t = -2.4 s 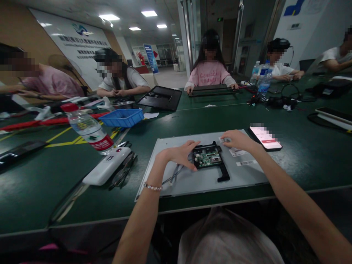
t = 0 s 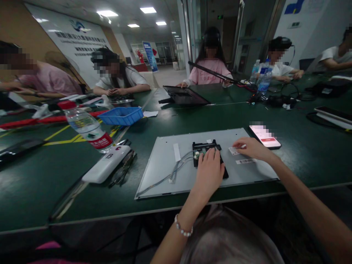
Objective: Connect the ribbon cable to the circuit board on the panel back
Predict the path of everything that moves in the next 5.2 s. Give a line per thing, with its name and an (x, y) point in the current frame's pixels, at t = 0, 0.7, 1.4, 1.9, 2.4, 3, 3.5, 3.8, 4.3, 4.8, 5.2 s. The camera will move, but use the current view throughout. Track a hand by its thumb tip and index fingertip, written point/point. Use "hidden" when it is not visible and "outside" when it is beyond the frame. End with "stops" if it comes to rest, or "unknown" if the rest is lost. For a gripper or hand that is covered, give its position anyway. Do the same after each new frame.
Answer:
small white tape piece: (233, 149) (225, 152) (225, 154) (225, 156) stops
long white tape strip: (177, 152) (177, 152) (177, 152) (177, 152) (177, 152) (179, 151) (179, 158) (186, 167) (182, 167) (180, 159) (180, 156)
left hand: (224, 164)/(221, 152) (222, 165)/(222, 155) (223, 165)/(225, 153) (223, 165)/(225, 158) (195, 154)/(197, 144) (178, 157)/(179, 157) (184, 165)/(185, 167) (185, 162)/(184, 163) (180, 169)/(183, 164) (180, 169)/(181, 161) (179, 167)/(181, 160)
right hand: (239, 150)/(233, 148) (229, 153)/(227, 153) (226, 153)/(224, 153) (227, 158)/(223, 157) (231, 159)/(226, 157) (233, 159)/(227, 157) (226, 162)/(218, 158) (210, 167)/(201, 164) (185, 186)/(182, 178) (186, 183)/(183, 175) (185, 181)/(180, 172)

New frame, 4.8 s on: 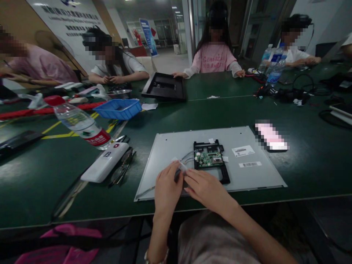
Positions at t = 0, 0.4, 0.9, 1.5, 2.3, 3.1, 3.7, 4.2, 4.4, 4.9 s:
small white tape piece: (225, 159) (225, 159) (225, 159) (225, 159) (225, 159) (226, 158) (226, 158) (237, 152) stops
left hand: (181, 172)/(182, 164) (179, 171)/(181, 162) (178, 171)/(180, 162) (181, 174)/(182, 165) (179, 170)/(178, 161) (195, 180)/(197, 171) (192, 176)/(194, 173) (191, 176)/(194, 171) (186, 173)/(191, 170) (180, 163)/(184, 162)
right hand: (187, 189)/(183, 180) (186, 187)/(181, 176) (186, 186)/(180, 175) (189, 190)/(183, 182) (192, 190)/(188, 188) (217, 176)/(209, 170) (231, 161)/(227, 161) (243, 156)/(239, 154) (242, 154)/(237, 150) (215, 146)/(212, 144)

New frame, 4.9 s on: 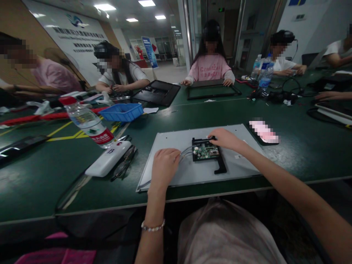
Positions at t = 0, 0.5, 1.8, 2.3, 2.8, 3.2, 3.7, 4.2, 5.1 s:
small white tape piece: (208, 137) (220, 129) (221, 135) (210, 137) stops
small white tape piece: (231, 146) (231, 147) (231, 147) (231, 147) (231, 147) (231, 147) (231, 145) (223, 148) (223, 150)
long white tape strip: (180, 154) (181, 146) hidden hidden hidden hidden hidden (174, 150) (174, 150)
left hand: (179, 154)/(183, 154) (179, 154)/(182, 154) (199, 163)/(204, 136) (198, 164)/(203, 137) (197, 164)/(203, 137) (197, 164)/(202, 138) (206, 151)/(206, 133) (213, 142)/(221, 141) (217, 151)/(224, 154)
right hand: (211, 140)/(208, 138) (221, 130)/(218, 130) (224, 136)/(222, 138) (213, 137)/(210, 137) (211, 139)/(207, 140) (231, 137)/(227, 135) (235, 145)/(230, 143) (226, 148)/(222, 148) (225, 149)/(222, 150)

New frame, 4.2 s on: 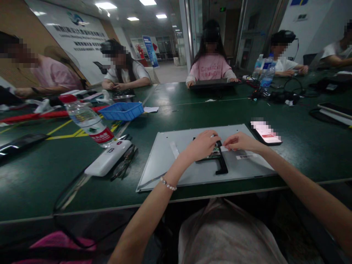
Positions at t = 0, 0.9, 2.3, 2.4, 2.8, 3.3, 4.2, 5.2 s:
long white tape strip: (175, 150) (175, 150) (174, 147) (175, 147) (174, 152) (177, 155) (181, 161) (182, 161)
left hand: (214, 142)/(222, 141) (219, 151)/(225, 154) (176, 158)/(178, 152) (176, 157)/(179, 153) (172, 155)/(172, 149) (185, 167)/(189, 163) (180, 165)/(179, 158) (184, 164)/(180, 156)
right hand: (227, 148)/(223, 148) (227, 149)/(223, 150) (229, 146)/(225, 148) (229, 146)/(224, 148) (230, 147)/(224, 147) (214, 154)/(207, 154) (184, 198)/(182, 172) (227, 154)/(222, 148)

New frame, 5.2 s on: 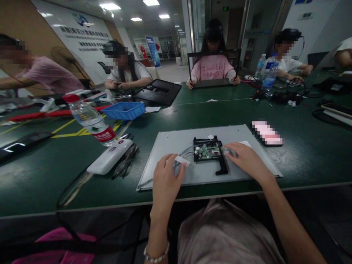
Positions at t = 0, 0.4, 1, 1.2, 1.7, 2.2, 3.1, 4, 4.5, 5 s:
small white tape piece: (211, 137) (211, 137) (211, 137) (211, 137) (211, 137) (211, 137) (213, 131) (198, 136) stops
small white tape piece: (225, 152) (225, 151) (232, 147) (232, 147) (231, 146) hidden hidden hidden hidden hidden
long white tape strip: (182, 161) (179, 156) (175, 147) stops
left hand: (184, 164)/(180, 156) (184, 164)/(187, 162) (178, 155)/(179, 154) (178, 155)/(179, 151) (197, 160)/(198, 152) (211, 165)/(210, 154) (201, 148)/(203, 134) (197, 161)/(201, 133) stops
right hand: (227, 154)/(223, 148) (227, 153)/(222, 150) (234, 149)/(230, 148) (235, 150)/(231, 146) (234, 146)/(233, 147) (215, 140)/(212, 141) (214, 133)/(211, 133) (202, 138)/(199, 139) stops

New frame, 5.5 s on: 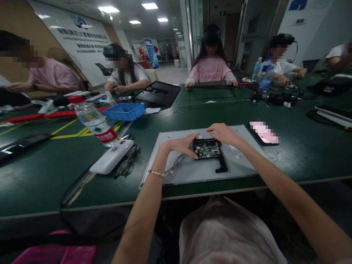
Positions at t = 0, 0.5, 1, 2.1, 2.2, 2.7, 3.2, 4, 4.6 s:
small white tape piece: (233, 147) (233, 147) (230, 144) (224, 150) stops
long white tape strip: (177, 147) (177, 147) (177, 147) (177, 147) (177, 147) (177, 147) (177, 147) (182, 158) (180, 157)
left hand: (197, 160)/(201, 132) (197, 160)/(200, 133) (197, 160)/(201, 132) (219, 152)/(225, 153) (219, 152)/(225, 153) (216, 146)/(221, 144) (175, 144)/(174, 137) (178, 149)/(179, 151) (178, 159)/(182, 152)
right hand: (210, 134)/(206, 133) (237, 145)/(231, 141) (233, 146)/(230, 145) (226, 151)/(222, 149) (226, 151)/(222, 150) (226, 147)/(224, 147) (224, 145)/(222, 146) (192, 170)/(185, 158) (181, 185)/(177, 166)

